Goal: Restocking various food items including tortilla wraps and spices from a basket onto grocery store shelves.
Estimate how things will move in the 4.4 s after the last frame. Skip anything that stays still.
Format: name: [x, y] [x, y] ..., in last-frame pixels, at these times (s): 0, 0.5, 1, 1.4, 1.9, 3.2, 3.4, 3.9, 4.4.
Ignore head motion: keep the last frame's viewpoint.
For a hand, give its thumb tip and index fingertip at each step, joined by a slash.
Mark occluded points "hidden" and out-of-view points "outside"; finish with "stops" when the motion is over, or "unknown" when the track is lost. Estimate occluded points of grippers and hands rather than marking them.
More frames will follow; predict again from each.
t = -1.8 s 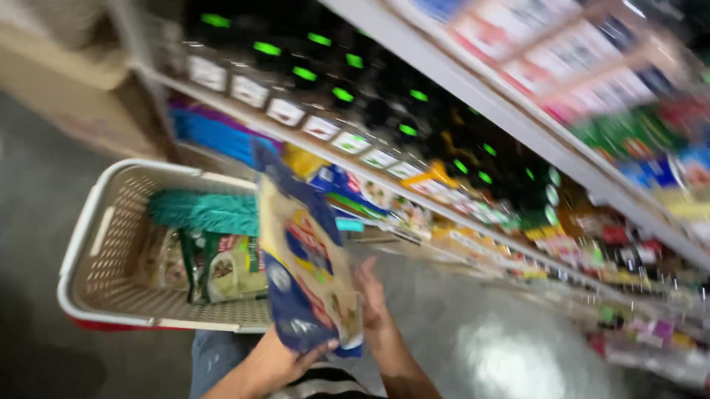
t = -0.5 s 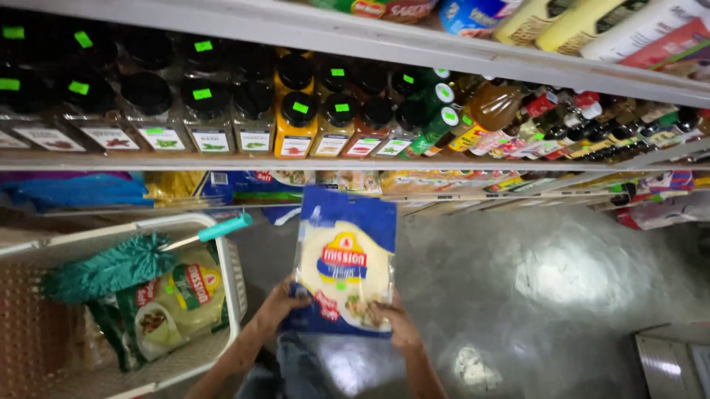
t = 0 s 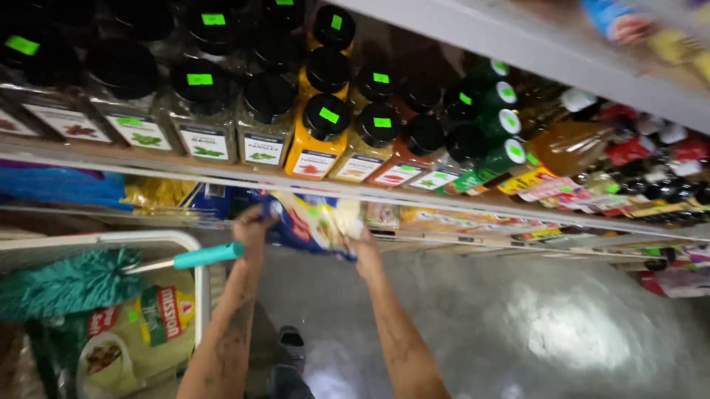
blue Mission tortilla wrap pack: [314, 224] [282, 212] [247, 212] stops
teal microfiber duster: [72, 284] [72, 284] [72, 284] [50, 365] outside outside stops
green Mission tortilla wrap pack: [131, 338] [131, 338] [131, 338] [131, 338] [116, 340] outside [178, 351] [283, 331] [295, 241]
left hand: [274, 219]/[270, 212] [231, 199]/[222, 195] [210, 334]/[214, 335] outside outside outside [30, 390]/[94, 355] [232, 339]/[247, 333] [261, 247]/[261, 234]
right hand: [345, 237]/[347, 220] [323, 200]/[327, 193] [212, 284]/[212, 261] outside outside [181, 384]/[173, 356] [244, 358]/[244, 326] [333, 339]/[333, 320] [322, 264]/[333, 234]

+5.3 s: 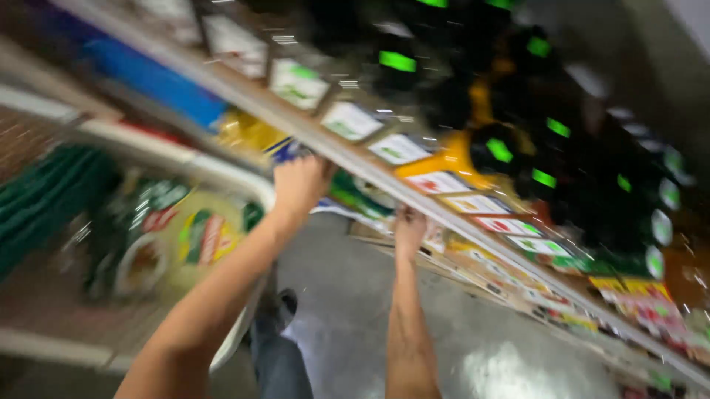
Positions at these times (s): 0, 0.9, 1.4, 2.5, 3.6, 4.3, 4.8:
green Mission tortilla wrap pack: [357, 196] [355, 165] [355, 165] [355, 165] hidden hidden hidden
green Mission tortilla wrap pack: [177, 238] [208, 247] [141, 268] [364, 314] [349, 195] [353, 174] [353, 174]
green Mission tortilla wrap pack: hidden [153, 252] [153, 252] [153, 252] [153, 252] [179, 255] [168, 261]
left hand: [322, 170]/[312, 175] [171, 267]/[162, 281] outside/[99, 375] [328, 356]/[341, 321] [317, 138]/[316, 129] [131, 273]/[122, 277] [152, 289]/[153, 280]
right hand: [397, 209]/[402, 207] [192, 312]/[169, 331] [186, 310]/[175, 292] outside/[401, 364] [401, 190]/[411, 184] [147, 327]/[146, 309] [193, 307]/[167, 320]

